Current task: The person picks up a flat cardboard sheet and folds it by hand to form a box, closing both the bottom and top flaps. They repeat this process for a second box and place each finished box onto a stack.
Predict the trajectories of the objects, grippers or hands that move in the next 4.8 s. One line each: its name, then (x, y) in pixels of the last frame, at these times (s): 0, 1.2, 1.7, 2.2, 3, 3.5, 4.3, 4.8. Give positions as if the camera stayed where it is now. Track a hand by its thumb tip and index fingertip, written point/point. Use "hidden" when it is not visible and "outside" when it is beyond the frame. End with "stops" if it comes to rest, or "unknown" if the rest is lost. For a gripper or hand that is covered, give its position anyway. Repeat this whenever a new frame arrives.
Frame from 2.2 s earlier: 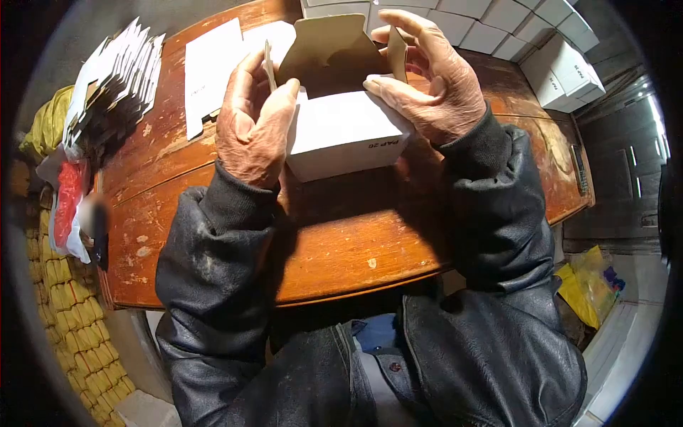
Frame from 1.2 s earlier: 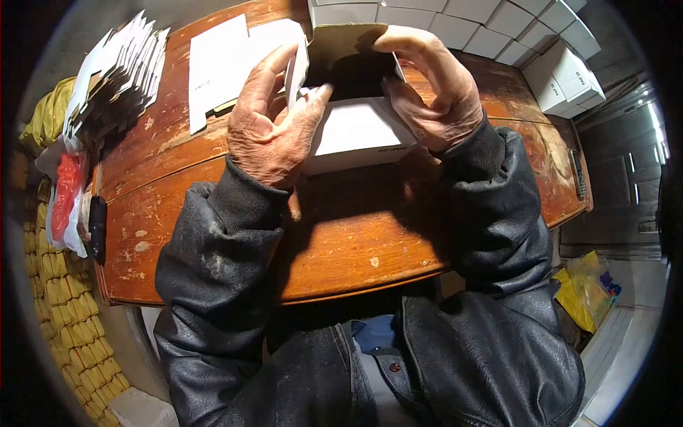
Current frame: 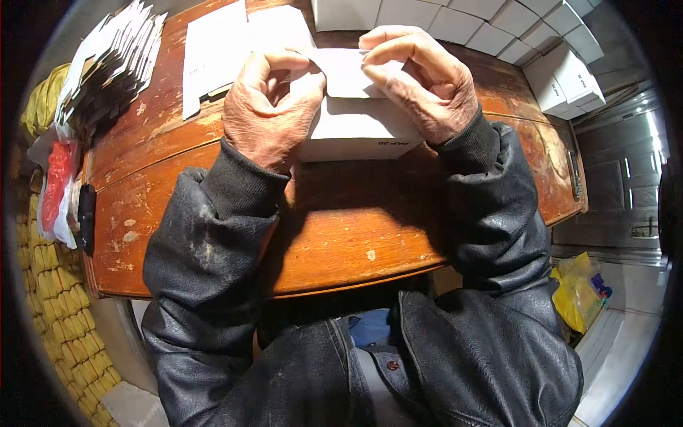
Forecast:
white cardboard box: (354, 107) (358, 109) (358, 113) (367, 122) (362, 124) (518, 82) (543, 90) (542, 85)
left hand: (319, 84)/(308, 63) (334, 68)/(322, 49) (328, 71)/(323, 46) (319, 67)/(334, 55) (300, 55)/(316, 54) (322, 71)/(328, 71) (338, 95)/(339, 87) (355, 99)/(353, 92)
right hand: (379, 81)/(370, 59) (372, 89)/(363, 55) (372, 96)/(365, 68) (385, 71)/(372, 64) (417, 183)/(404, 94) (540, 139)/(551, 85) (544, 107)/(564, 96) (538, 91)/(556, 80)

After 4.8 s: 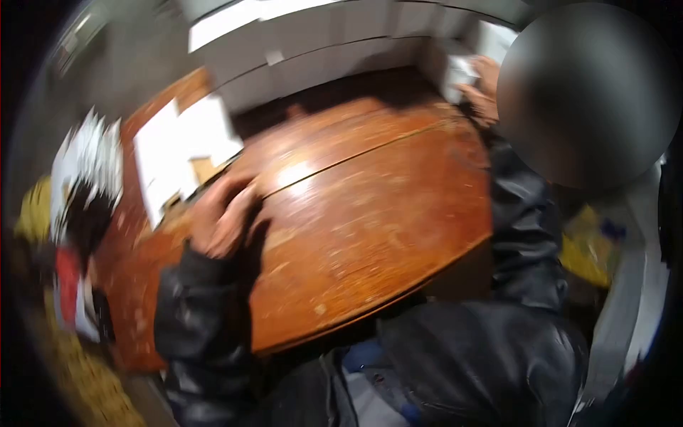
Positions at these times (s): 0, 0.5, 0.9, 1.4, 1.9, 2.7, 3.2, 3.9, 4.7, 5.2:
white cardboard box: (184, 149) (184, 149) (182, 143) (181, 144) (173, 142) (147, 144) (200, 144) (250, 146) (262, 199) (235, 195)
left hand: (254, 194)/(256, 183) (181, 173)/(168, 157) (158, 175)/(136, 178) (139, 176)/(124, 183) (129, 175)/(131, 175) (82, 186)/(97, 152) (128, 185)/(146, 152) (181, 189)/(177, 159) (181, 299)/(138, 148) (127, 240)/(138, 145)
right hand: (457, 84)/(472, 63) (308, 127)/(309, 111) (213, 144)/(241, 144) (201, 164)/(225, 143) (202, 157)/(226, 140) (185, 150)/(174, 137) (284, 182)/(251, 179) (305, 174)/(295, 118) (262, 276)/(238, 254) (250, 294)/(246, 273)

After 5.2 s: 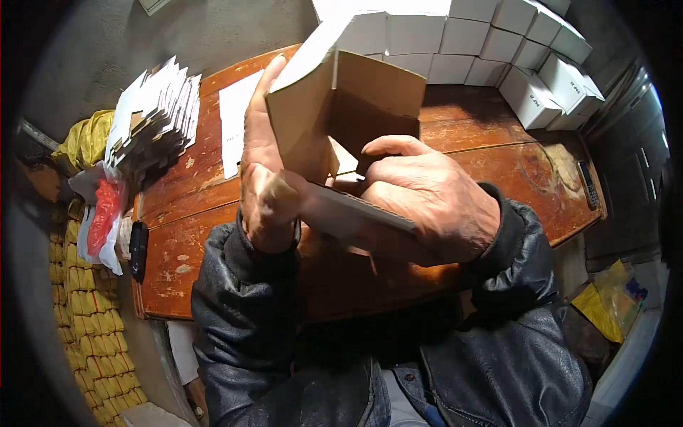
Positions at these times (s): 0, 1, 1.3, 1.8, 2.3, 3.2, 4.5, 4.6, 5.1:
white cardboard box: (347, 155) (353, 165) (345, 167) (350, 183) (360, 192) (368, 187) (374, 199) (371, 199) (378, 205)
left hand: (298, 129)/(284, 73) (314, 129)/(304, 112) (302, 125)/(290, 104) (299, 128)/(293, 108) (328, 145)/(323, 123) (323, 152)/(327, 127) (345, 151)/(356, 146) (339, 145)/(349, 143) (350, 152)/(361, 146)
right hand: (364, 237)/(373, 213) (396, 137)/(393, 91) (411, 129)/(392, 111) (378, 174)/(369, 143) (368, 167)/(385, 144) (387, 139)/(387, 114) (391, 146)/(392, 134) (384, 155)/(383, 137) (389, 163)/(383, 152)

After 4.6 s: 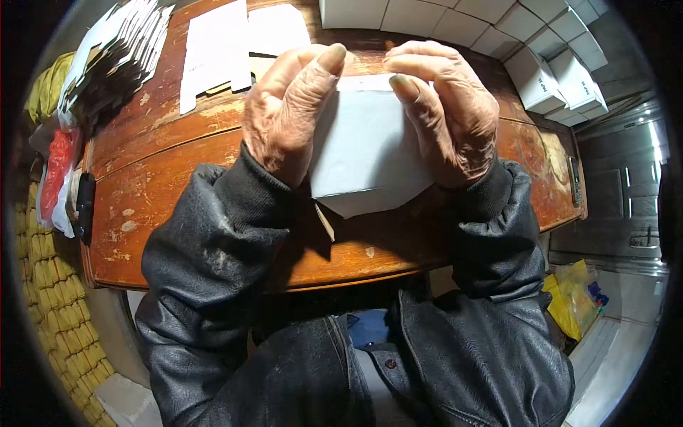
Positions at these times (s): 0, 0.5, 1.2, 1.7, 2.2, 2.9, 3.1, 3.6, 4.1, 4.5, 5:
white cardboard box: (368, 144) (374, 154) (390, 158) (377, 156) (381, 149) (385, 135) (381, 138) (388, 137) (390, 139) (391, 132) (395, 131)
left hand: (337, 64)/(345, 70) (349, 78)/(360, 76) (294, 45)/(334, 32) (294, 25)/(336, 47) (351, 97)/(354, 53) (299, 49)/(323, 37) (323, 59)/(325, 47) (348, 80)/(338, 43) (346, 94)/(342, 40) (358, 103)/(346, 23) (360, 104)/(343, 39)
right hand: (398, 87)/(398, 65) (398, 102)/(392, 86) (440, 40)/(392, 76) (467, 40)/(433, 43) (434, 110)/(409, 66) (453, 80)/(425, 51) (493, 87)/(424, 63) (425, 115)/(415, 64) (452, 123)/(453, 88) (436, 132)/(421, 67) (468, 106)/(424, 57)

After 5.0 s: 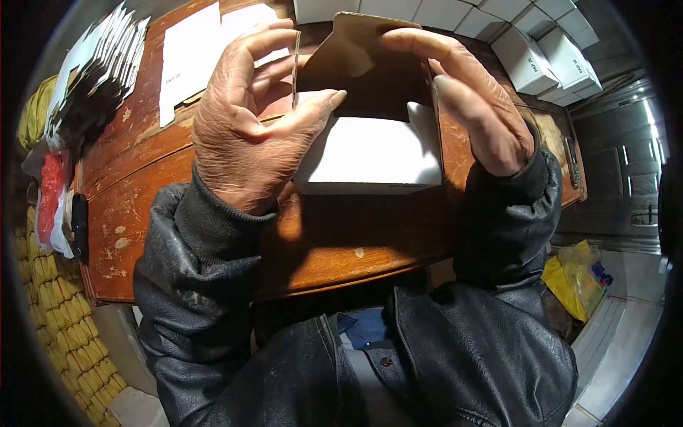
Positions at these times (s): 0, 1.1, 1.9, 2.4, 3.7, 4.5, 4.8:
white cardboard box: (368, 126) (371, 138) (370, 138) (371, 139) (367, 160) (502, 68) (500, 66)
left hand: (330, 100)/(303, 34) (325, 111)/(321, 79) (312, 96)/(327, 71) (350, 125)/(343, 77) (327, 89)/(332, 66) (315, 80)/(313, 54) (281, 56)/(280, 36)
right hand: (446, 92)/(395, 43) (421, 98)/(387, 70) (384, 145)/(363, 94) (383, 127)/(368, 88) (427, 229)/(407, 101) (514, 86)/(543, 72) (514, 83)/(535, 74)

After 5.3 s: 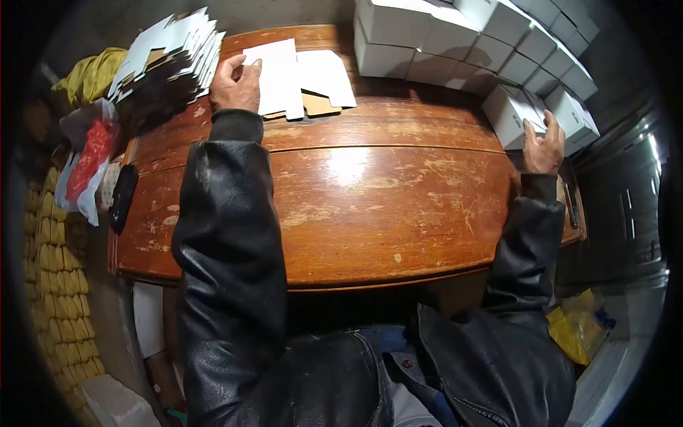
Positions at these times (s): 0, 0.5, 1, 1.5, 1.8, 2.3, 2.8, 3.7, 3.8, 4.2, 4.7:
white cardboard box: (293, 80) (294, 79) (292, 73) (331, 54) (368, 97) (375, 98) (354, 94) (391, 116) (396, 118) (385, 118) (368, 116)
left hand: (258, 61)/(244, 58) (261, 84)/(235, 80) (245, 71)/(220, 79) (257, 36)/(277, 48) (324, 64)/(352, 42) (350, 103)/(342, 59) (312, 45)/(334, 50) (407, 78)/(390, 61) (404, 80)/(391, 67) (391, 76)/(384, 66) (360, 65)/(358, 50)
right hand: (528, 123)/(546, 111) (353, 83)/(357, 90) (323, 83)/(329, 83) (396, 85)/(381, 63) (411, 130)/(435, 58) (431, 122)/(435, 99) (397, 177)/(406, 153) (433, 80)/(446, 47) (423, 81)/(430, 52) (445, 81)/(444, 60) (444, 109)/(435, 89)

